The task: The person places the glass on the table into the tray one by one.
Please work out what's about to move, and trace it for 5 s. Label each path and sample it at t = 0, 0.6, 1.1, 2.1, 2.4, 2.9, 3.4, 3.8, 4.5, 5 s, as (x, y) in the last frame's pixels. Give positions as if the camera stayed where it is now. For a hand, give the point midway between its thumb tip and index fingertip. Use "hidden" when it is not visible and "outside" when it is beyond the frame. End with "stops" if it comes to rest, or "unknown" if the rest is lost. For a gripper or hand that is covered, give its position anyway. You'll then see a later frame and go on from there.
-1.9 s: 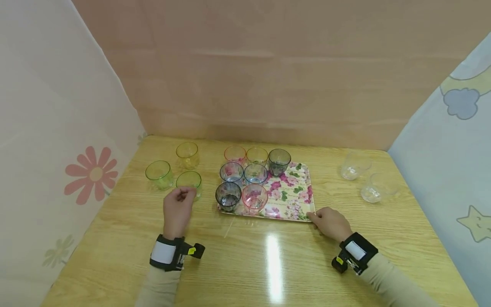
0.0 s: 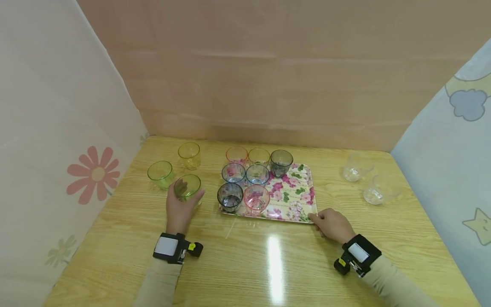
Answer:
green glass: (188, 188) (205, 197) (216, 203) (269, 220) (269, 217) (282, 203) (300, 185) (295, 180) (285, 180) (283, 179)
left hand: (193, 186) (209, 198) (222, 204) (266, 219) (257, 215) (221, 200) (212, 201) (221, 208) stops
right hand: (318, 226) (323, 199) (301, 184) (280, 198) (274, 211) (287, 202) (305, 182) (300, 177) (288, 180) (287, 179)

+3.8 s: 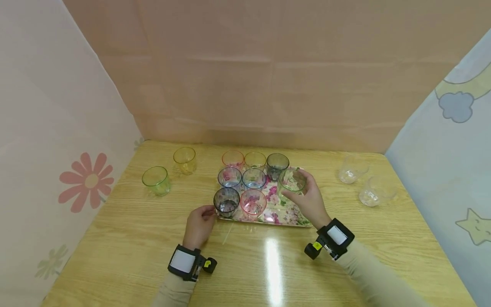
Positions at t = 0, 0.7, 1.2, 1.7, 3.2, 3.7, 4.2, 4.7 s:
green glass: (292, 183) (282, 183) stops
left hand: (217, 212) (220, 213) (220, 214) (220, 214) (220, 214) (204, 199) (134, 154) (140, 170)
right hand: (297, 180) (285, 183) (283, 182) (283, 182) (318, 225) stops

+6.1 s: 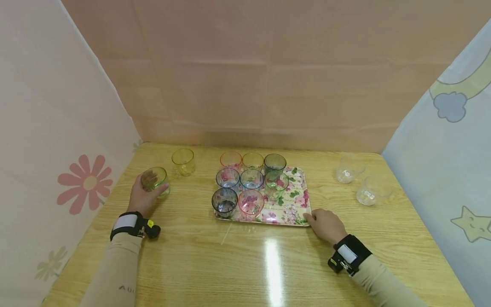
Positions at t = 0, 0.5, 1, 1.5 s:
green glass: (156, 182) (162, 175) (180, 163) (220, 171)
left hand: (159, 177) (166, 170) (183, 164) (220, 170)
right hand: (315, 224) (319, 212) (318, 186) (295, 169)

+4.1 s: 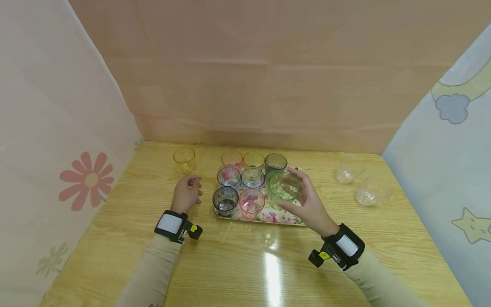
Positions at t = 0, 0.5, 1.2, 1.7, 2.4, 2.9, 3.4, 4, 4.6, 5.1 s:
green glass: (285, 188) (288, 202) (282, 205) (279, 205) stops
left hand: (201, 180) (217, 202) (217, 204) (217, 204) (217, 204) (217, 204) (217, 204) (216, 203) (194, 147) (174, 136)
right hand: (288, 188) (292, 202) (285, 206) (280, 206) (302, 196) (323, 197) (316, 222) stops

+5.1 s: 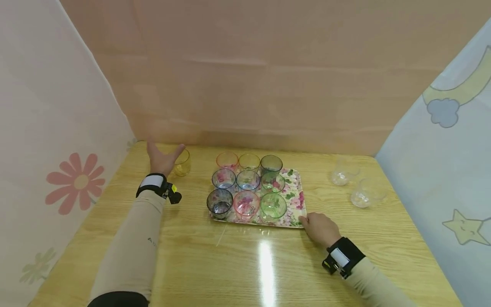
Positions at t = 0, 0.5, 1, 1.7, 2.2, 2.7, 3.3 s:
yellow glass: (182, 163) (182, 163) (180, 160) (182, 159) (188, 157) (199, 158) (228, 162)
left hand: (168, 137) (170, 152) (179, 157) (184, 157) (191, 154) (204, 155) (231, 160)
right hand: (310, 226) (310, 226) (310, 227) (310, 227) (310, 227) (313, 222) (309, 185)

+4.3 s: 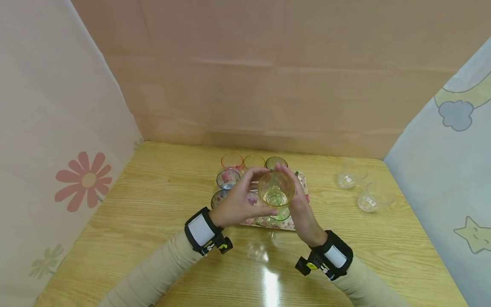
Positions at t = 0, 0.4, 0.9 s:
yellow glass: (275, 190) (279, 188) (294, 188)
left hand: (277, 192) (271, 188) (238, 169)
right hand: (293, 179) (290, 188) (302, 188)

